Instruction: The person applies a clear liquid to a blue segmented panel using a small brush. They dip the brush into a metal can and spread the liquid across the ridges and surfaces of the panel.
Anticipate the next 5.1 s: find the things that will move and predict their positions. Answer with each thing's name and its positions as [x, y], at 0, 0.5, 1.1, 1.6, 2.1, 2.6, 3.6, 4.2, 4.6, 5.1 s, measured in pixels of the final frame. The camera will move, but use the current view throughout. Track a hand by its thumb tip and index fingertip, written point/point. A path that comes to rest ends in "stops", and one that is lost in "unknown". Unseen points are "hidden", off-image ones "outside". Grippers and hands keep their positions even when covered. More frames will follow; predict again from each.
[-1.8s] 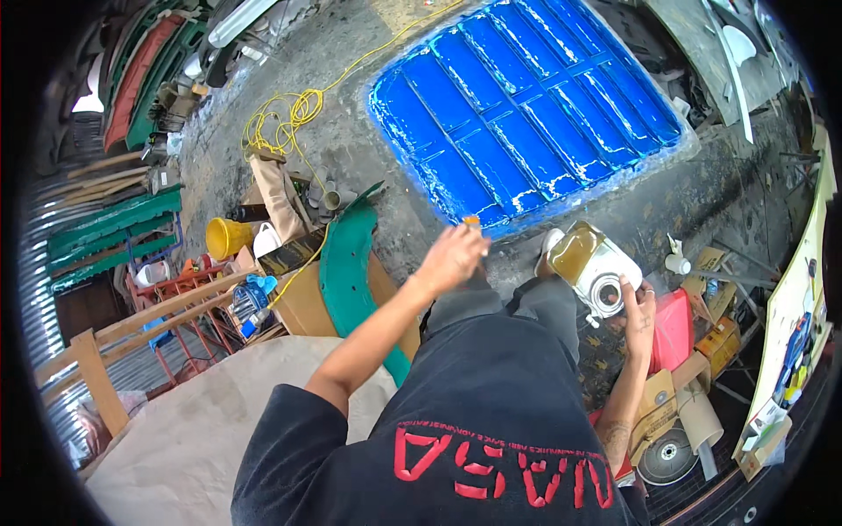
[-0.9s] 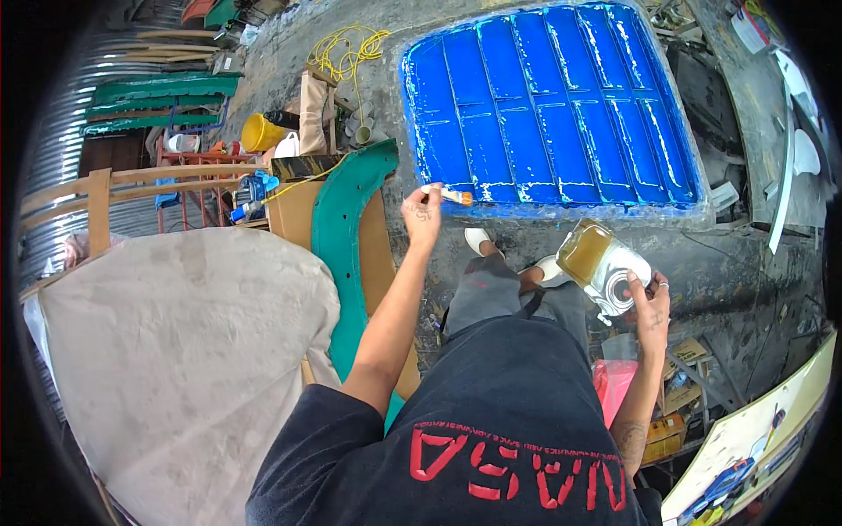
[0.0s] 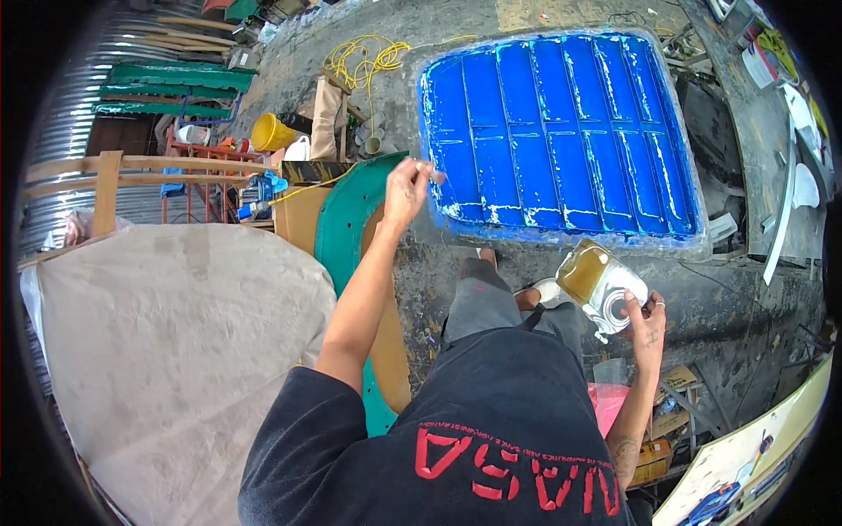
small paintbrush with pale handle and orange band: [429, 172] [439, 138] [446, 146] [439, 170] [447, 138] [445, 138] [449, 139] [439, 141] [437, 137] [433, 97]
cut-open metal can of amber liquid: [601, 285] [586, 276] [578, 281] [573, 273] [536, 253] [512, 239] [519, 248] [532, 241] [506, 232] [479, 195]
left hand: [429, 166]/[430, 168] [440, 149]/[444, 146] [446, 158]/[449, 155] [438, 157]/[441, 160] [434, 150]/[450, 145] [429, 143]/[445, 143] [453, 124]/[453, 127] [440, 132]/[442, 133] [419, 142]/[431, 143] [438, 87]/[437, 93]
right hand: [630, 294]/[646, 292] [614, 289]/[631, 293] [605, 294]/[622, 299] [603, 282]/[618, 283] [557, 264]/[582, 281] [533, 251]/[565, 268] [538, 263]/[566, 277] [557, 253]/[579, 262] [523, 248]/[547, 270] [491, 202]/[519, 231]

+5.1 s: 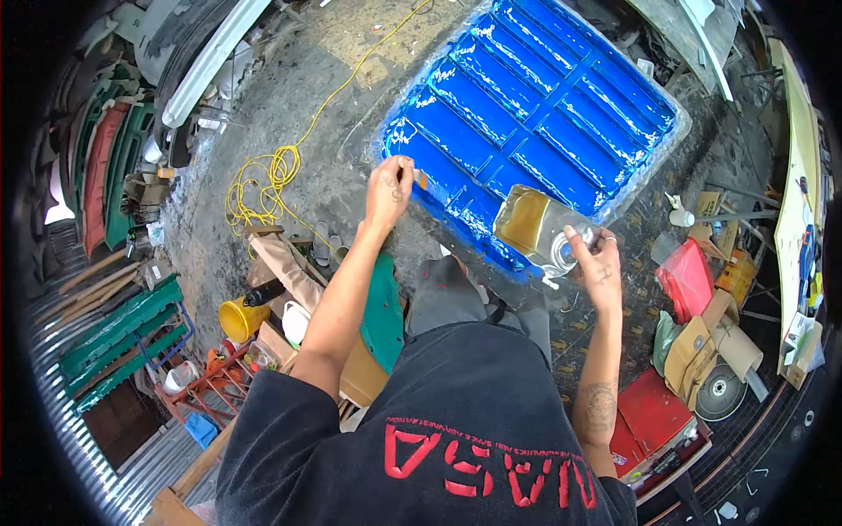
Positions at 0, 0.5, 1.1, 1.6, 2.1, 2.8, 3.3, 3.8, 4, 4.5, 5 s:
small paintbrush with pale handle and orange band: [413, 174] [410, 177] [428, 189] [382, 141] [392, 158] [379, 136] [390, 136] [384, 99] [397, 138] [437, 188] [546, 246]
cut-open metal can of amber liquid: [542, 230] [527, 220] [474, 215] [493, 235] [563, 272] [588, 282] [575, 280] [563, 280] [561, 282] [587, 303] [605, 290]
left hand: [411, 161]/[411, 167] [410, 162]/[409, 166] [422, 184]/[428, 180] [386, 137]/[384, 138] [390, 139]/[390, 144] [378, 123]/[378, 127] [389, 123]/[391, 124] [382, 95]/[387, 96] [384, 152]/[397, 144] [439, 190]/[444, 184] [548, 251]/[552, 246]
right hand: [569, 231]/[589, 230] [548, 217]/[571, 212] [484, 208]/[519, 216] [515, 240]/[537, 248] [590, 288]/[598, 288] [616, 296]/[620, 295] [604, 297]/[608, 297] [592, 298]/[596, 301] [589, 302]/[594, 304] [610, 320]/[615, 327] [626, 299]/[632, 300]

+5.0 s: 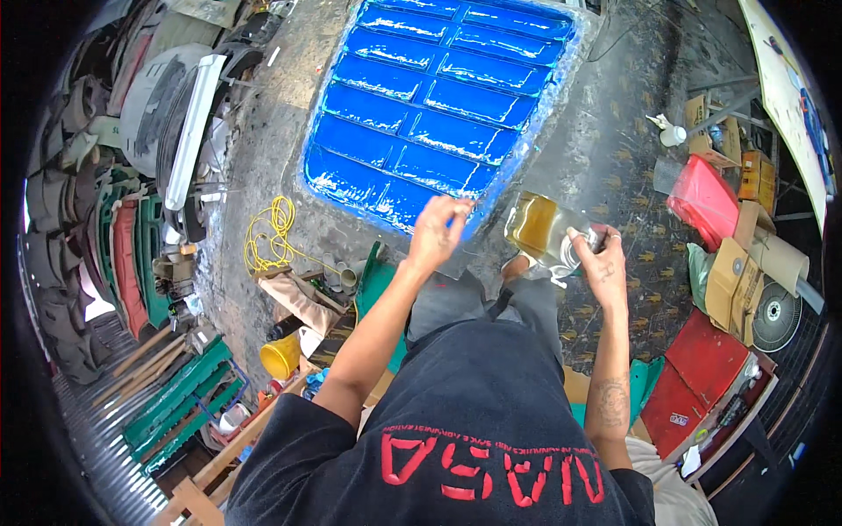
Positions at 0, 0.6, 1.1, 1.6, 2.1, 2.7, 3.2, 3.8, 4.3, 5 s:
small paintbrush with pale handle and orange band: [463, 206] [449, 206] [458, 203] [420, 181] [408, 183] [387, 175] [423, 176] [425, 185] [410, 183] [390, 188]
cut-open metal can of amber liquid: [550, 231] [530, 216] [517, 211] [558, 196] [587, 171] [580, 155] [567, 143] [562, 125] [569, 129] [554, 128]
left hand: [467, 210]/[471, 204] [438, 212]/[442, 202] [440, 203]/[449, 197] [425, 187]/[426, 178] [402, 186]/[404, 182] [400, 176]/[401, 174] [412, 166]/[416, 169] [416, 179]/[421, 180] [420, 198]/[418, 183] [379, 195]/[380, 192]
right hand: [573, 233]/[595, 233] [551, 211]/[579, 211] [535, 205]/[565, 201] [579, 186]/[603, 182] [611, 157]/[623, 162] [605, 136]/[619, 131] [589, 123]/[609, 118] [582, 99]/[597, 92] [590, 106]/[604, 98] [575, 103]/[589, 94]

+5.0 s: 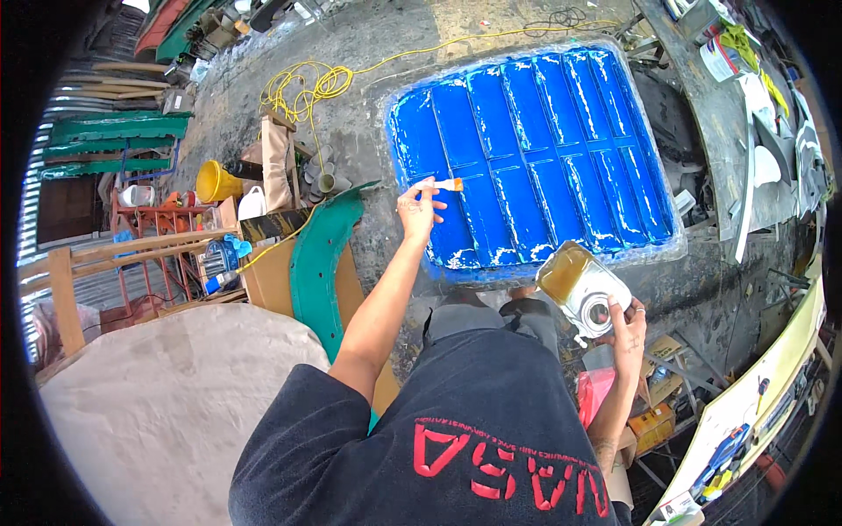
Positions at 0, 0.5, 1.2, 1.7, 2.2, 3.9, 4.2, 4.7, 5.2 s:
small paintbrush with pale handle and orange band: [442, 185] [445, 179] [443, 175] [430, 172] [445, 189] [425, 170] [432, 135] [433, 128] [444, 135]
cut-open metal can of amber liquid: [583, 289] [585, 288] [616, 278] [619, 271] [591, 273] [513, 198] [522, 212] [556, 251] [564, 261]
left hand: [431, 182]/[432, 178] [432, 172]/[437, 171] [432, 165]/[433, 168] [421, 170]/[420, 167] [448, 196]/[449, 186] [403, 167]/[411, 165] [422, 127]/[426, 127] [430, 127]/[435, 130] [446, 132]/[446, 138]
right hand: [613, 299]/[624, 296] [615, 297]/[627, 295] [643, 283]/[651, 277] [649, 273]/[655, 268] [622, 277]/[633, 271] [527, 189]/[551, 189] [546, 207]/[567, 212] [586, 255]/[595, 258] [596, 269]/[602, 271]

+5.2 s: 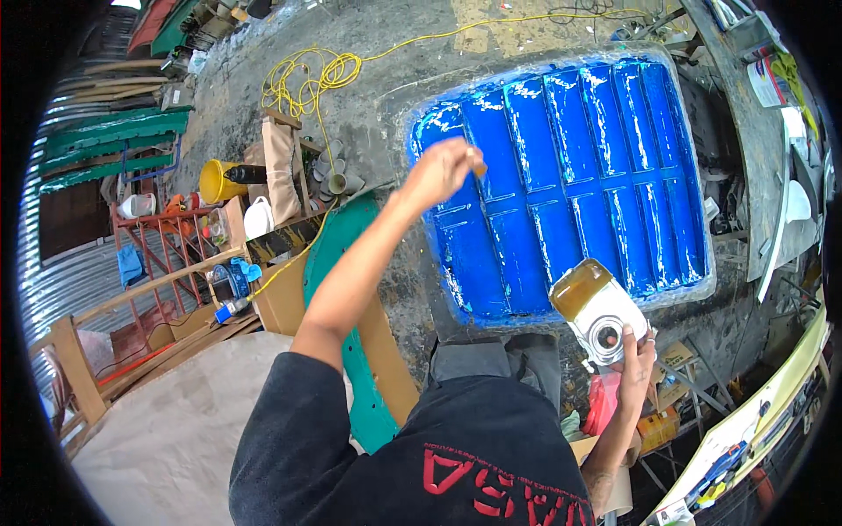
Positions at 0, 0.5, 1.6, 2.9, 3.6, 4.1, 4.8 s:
small paintbrush with pale handle and orange band: [475, 162] [482, 183] [474, 86] [477, 95] [465, 89] [465, 114] [496, 200]
cut-open metal can of amber liquid: [597, 310] [605, 322] [605, 331] [602, 336] [604, 345] [604, 340] [607, 333]
left hand: [477, 158]/[477, 165] [480, 178]/[486, 173] [466, 76]/[466, 78] [466, 84]/[467, 86] [458, 83]/[458, 83] [465, 130]/[469, 125] [494, 204]/[499, 198]
right hand: [629, 328]/[633, 322] [634, 339]/[640, 332] [634, 351]/[640, 346] [631, 354]/[638, 347] [631, 365]/[639, 357] [632, 360]/[639, 352] [634, 353]/[643, 346]

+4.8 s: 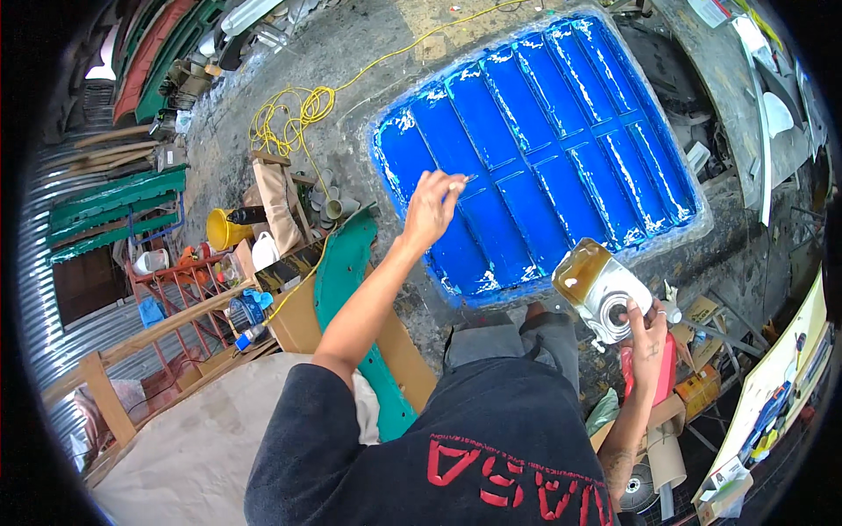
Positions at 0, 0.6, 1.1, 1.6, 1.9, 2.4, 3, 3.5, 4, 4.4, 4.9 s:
small paintbrush with pale handle and orange band: [460, 183] [447, 197] [584, 292] [523, 253] [526, 247] [506, 204] [521, 241] [555, 271] [562, 266] [560, 267] [515, 250]
cut-open metal can of amber liquid: [601, 289] [610, 298] [608, 291] [602, 289] [620, 296] [640, 305] [641, 305] [636, 325] [621, 342] [626, 343] [656, 311]
left hand: [460, 187]/[463, 180] [436, 195]/[438, 191] [585, 297]/[590, 288] [507, 245]/[511, 244] [522, 266]/[532, 258] [505, 200]/[504, 200] [510, 233]/[512, 230] [535, 291]/[556, 280] [535, 278]/[559, 276] [537, 277]/[559, 273] [501, 239]/[498, 237]
right hand: [631, 303]/[645, 297] [638, 311]/[650, 308] [630, 299]/[644, 294] [623, 293]/[640, 282] [647, 301]/[655, 296] [665, 313]/[670, 309] [666, 313]/[669, 310] [661, 342]/[662, 341] [644, 361]/[646, 360] [649, 362]/[651, 360] [682, 322]/[684, 316]

